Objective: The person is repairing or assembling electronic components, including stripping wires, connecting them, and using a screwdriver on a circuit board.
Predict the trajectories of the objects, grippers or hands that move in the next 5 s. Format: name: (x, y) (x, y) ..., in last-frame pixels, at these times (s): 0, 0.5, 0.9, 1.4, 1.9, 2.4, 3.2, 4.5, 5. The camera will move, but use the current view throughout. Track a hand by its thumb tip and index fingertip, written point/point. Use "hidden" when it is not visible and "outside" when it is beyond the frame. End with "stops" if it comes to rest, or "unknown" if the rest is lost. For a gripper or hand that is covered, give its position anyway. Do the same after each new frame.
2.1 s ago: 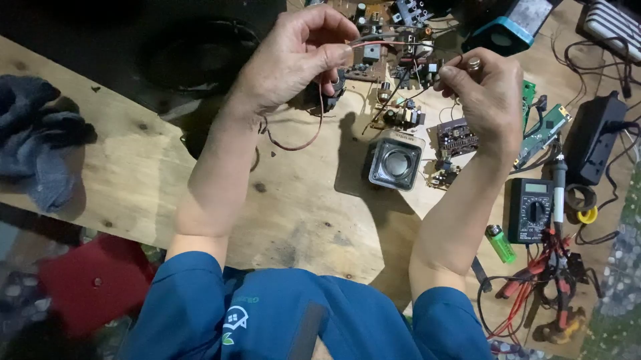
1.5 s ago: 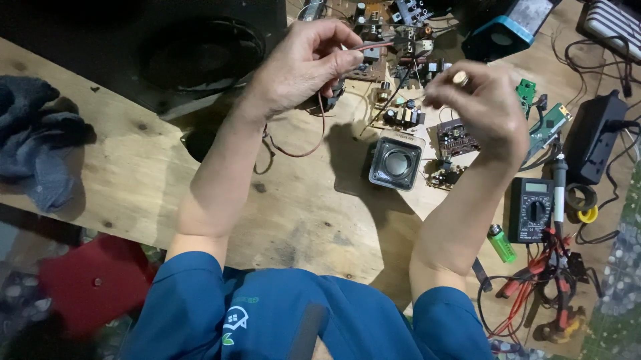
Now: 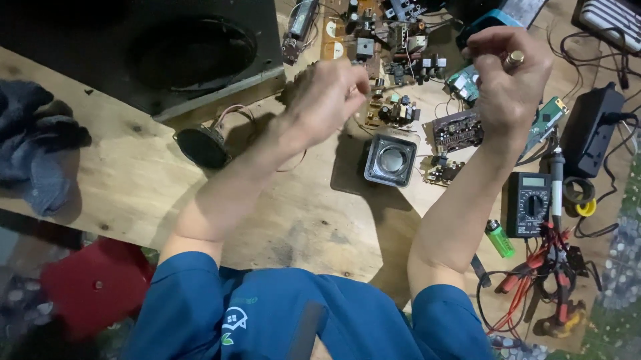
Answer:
small round black speaker: (202, 147) (215, 150) (222, 152) (277, 147) (295, 128) (296, 122) stops
red and black speaker wire: (301, 158) (333, 184) stops
black cable: hidden hidden (460, 144) (452, 135) (453, 133) (453, 132) (452, 134) (453, 136) (464, 124)
brass-capped screwdriver: (507, 65) (537, 72) (525, 86) (477, 76) (472, 71) (470, 71) (469, 73) (472, 73) (489, 60)
left hand: (361, 97)/(364, 101) (280, 113)/(280, 97) (243, 160)/(212, 124) (285, 147)/(277, 127) (300, 129)/(288, 109) (265, 175)/(250, 139) (252, 169)/(235, 137) (261, 111)/(260, 101) (270, 91)/(267, 89)
right hand: (483, 59)/(467, 41) (492, 69)/(508, 40) (482, 90)/(494, 60) (439, 80)/(440, 56) (437, 71)/(435, 50) (433, 71)/(431, 53) (433, 73)/(429, 53) (429, 70)/(431, 51) (454, 56)/(451, 40)

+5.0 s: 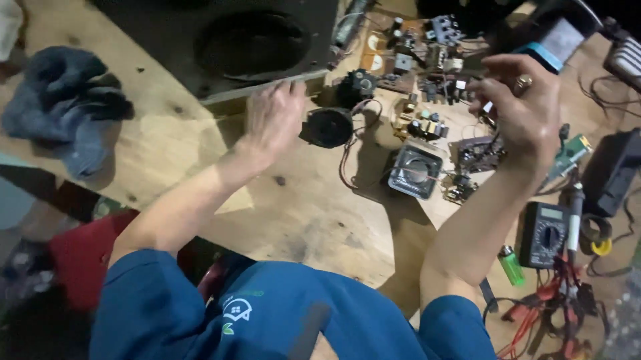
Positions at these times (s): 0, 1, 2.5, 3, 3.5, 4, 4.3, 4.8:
black cable: (488, 145) (418, 71) (461, 81) (455, 121) (455, 110) (448, 96) (387, 125) (393, 147)
brass-capped screwdriver: (519, 87) (468, 74) (527, 86) (493, 121) (492, 115) (480, 116) (512, 122) (511, 108)
left hand: (300, 94)/(297, 91) (378, 71)/(388, 76) (418, 96)/(431, 87) (434, 117)/(444, 125) (444, 115)/(443, 113) (443, 79)/(449, 89) (447, 80)/(456, 78) (407, 105)/(414, 110)
right hand: (484, 79)/(483, 64) (453, 74)/(448, 61) (495, 81)/(493, 64) (467, 121)/(465, 118) (471, 107)/(467, 110) (458, 108)/(469, 83) (488, 104)/(484, 100) (541, 88)/(497, 99)

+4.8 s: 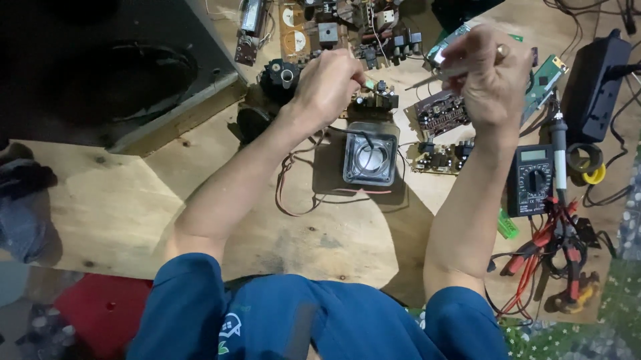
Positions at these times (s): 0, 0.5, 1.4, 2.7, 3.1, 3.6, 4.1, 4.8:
brass-capped screwdriver: (456, 70) (432, 73) (422, 77) (424, 76) (428, 76) (425, 76) (433, 77) (422, 77)
left hand: (353, 83)/(362, 86) (351, 81)/(365, 92) (344, 82)/(365, 82) (358, 77)/(368, 78) (351, 82)/(372, 78) (354, 78)/(375, 75) (355, 82)/(375, 78) (343, 85)/(360, 83)
right hand: (480, 43)/(441, 60) (445, 39)/(423, 65) (419, 41)/(413, 71) (420, 40)/(415, 70) (420, 39)/(415, 71) (418, 42)/(413, 72) (424, 41)/(420, 73) (411, 42)/(409, 73)

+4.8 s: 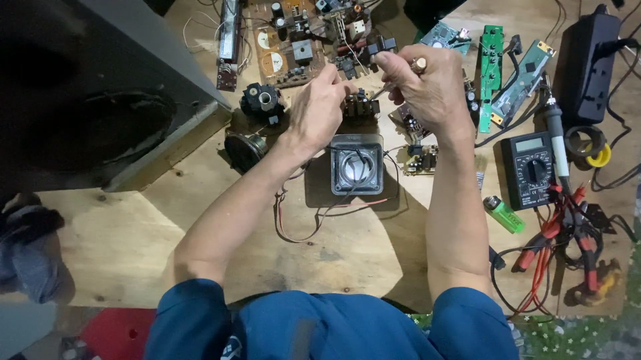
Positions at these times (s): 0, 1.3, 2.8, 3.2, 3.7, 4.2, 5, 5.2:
left hand: (323, 99)/(340, 95) (341, 107)/(341, 112) (326, 100)/(340, 100) (327, 97)/(350, 88) (337, 90)/(355, 82) (347, 91)/(363, 83) (350, 91)/(367, 82) (348, 88)/(360, 78)

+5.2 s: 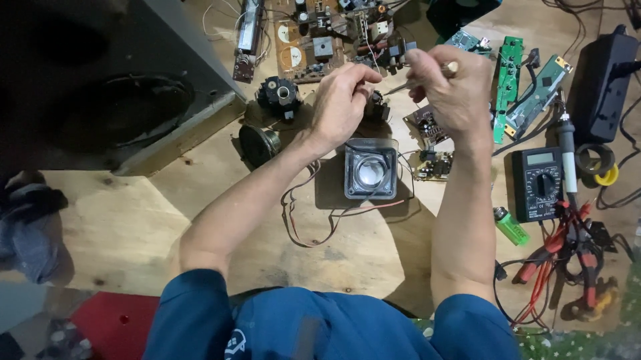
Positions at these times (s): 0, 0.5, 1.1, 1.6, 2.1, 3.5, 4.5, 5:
brass-capped screwdriver: (416, 82) (411, 83) (400, 83) stops
left hand: (365, 88)/(378, 78) (339, 91)/(365, 76) (338, 82)/(357, 72) (332, 89)/(353, 81) (334, 100)/(356, 92) (330, 100)/(346, 100) (335, 94)/(359, 83) (333, 89)/(350, 85)
right hand: (409, 51)/(406, 76) (403, 50)/(404, 77) (389, 54)/(397, 81) (388, 55)/(393, 80) (385, 57)/(391, 81) (388, 55)/(391, 82) (389, 56)/(395, 85) (379, 61)/(391, 84)

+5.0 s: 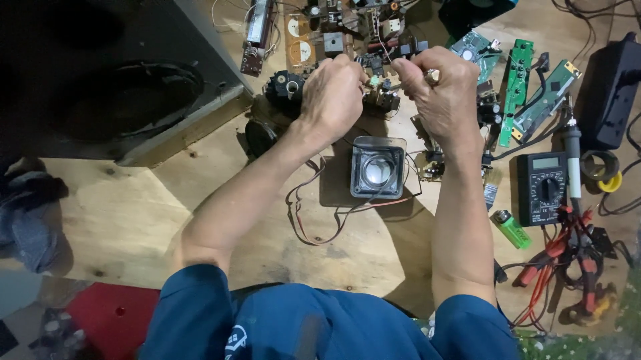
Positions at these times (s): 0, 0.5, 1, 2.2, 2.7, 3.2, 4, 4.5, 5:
black cable: (369, 149) (369, 149) (353, 125) (360, 130) (377, 153) stops
brass-capped screwdriver: (409, 84) (423, 83) (415, 86) (424, 87) (408, 94) (404, 95) (402, 96) (383, 103) (377, 103)
small circuit board with yellow transformer: (381, 99) (381, 99) (377, 97) (377, 97) (377, 96) (377, 97) (376, 99) (367, 104) (366, 105)
left hand: (342, 86)/(360, 83) (353, 85)/(365, 82) (361, 65)/(366, 67) (337, 88)/(357, 95) (357, 85)/(350, 113) (338, 103)/(346, 110) (356, 77)/(355, 104) (349, 92)/(353, 110) (354, 92)/(356, 108)
right hand: (393, 59)/(403, 83) (417, 50)/(418, 74) (390, 77)/(395, 71) (424, 72)/(411, 76) (401, 81)/(393, 88) (390, 80)/(396, 88) (385, 78)/(391, 87) (356, 91)/(371, 94) (352, 90)/(368, 93)

